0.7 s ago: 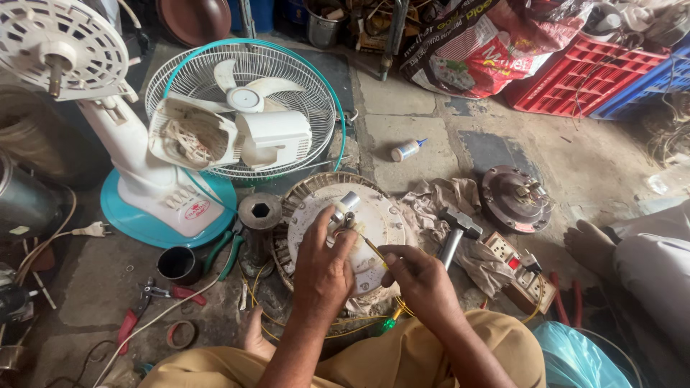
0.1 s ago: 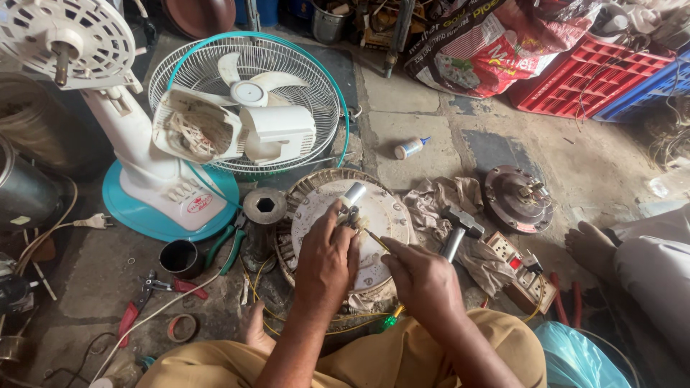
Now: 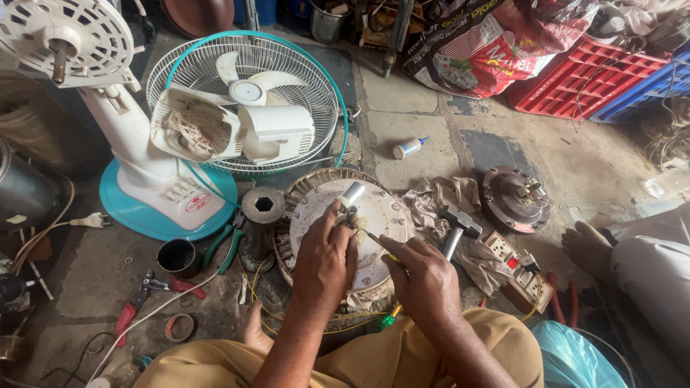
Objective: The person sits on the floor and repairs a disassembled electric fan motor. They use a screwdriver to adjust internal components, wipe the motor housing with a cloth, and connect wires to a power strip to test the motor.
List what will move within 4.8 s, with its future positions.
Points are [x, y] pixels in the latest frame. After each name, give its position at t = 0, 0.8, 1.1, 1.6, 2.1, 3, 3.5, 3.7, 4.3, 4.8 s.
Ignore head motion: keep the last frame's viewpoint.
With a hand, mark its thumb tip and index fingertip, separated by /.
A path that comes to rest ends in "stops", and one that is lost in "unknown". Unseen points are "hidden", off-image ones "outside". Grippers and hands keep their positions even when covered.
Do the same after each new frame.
yellow tester screwdriver: [386, 250] [393, 253] [397, 259] [392, 256] [391, 254] [392, 258] [392, 253] stops
right hand: [389, 262]/[384, 240] [389, 262]/[395, 249] [393, 268]/[397, 253] [390, 266]/[392, 249] [394, 264]/[393, 252] [384, 266]/[389, 248] [397, 253]/[394, 243] [395, 251]/[394, 244] [391, 253]/[393, 248] [384, 259]/[390, 249]

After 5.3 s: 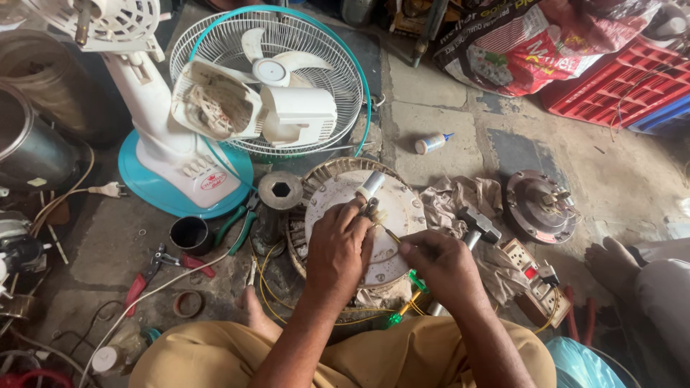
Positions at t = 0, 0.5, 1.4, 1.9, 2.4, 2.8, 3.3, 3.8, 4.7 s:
yellow tester screwdriver: [404, 247] [416, 256] [400, 243] [407, 238] [411, 238] [392, 257] [417, 255] [406, 262] [399, 250]
left hand: [373, 230]/[365, 228] [334, 234]/[337, 203] [354, 230]/[340, 218] [346, 241]/[362, 222] [355, 242]/[372, 226] [364, 234]/[379, 223] [378, 239]/[388, 233] [380, 236]/[386, 232] [371, 238]/[377, 227]
right hand: [402, 248]/[403, 244] [394, 263]/[404, 254] [385, 249]/[386, 245] [391, 245]/[394, 241] [391, 242]/[395, 234] [384, 256]/[385, 237] [407, 238]/[412, 249] [403, 250]/[403, 240] [397, 243]/[397, 233]

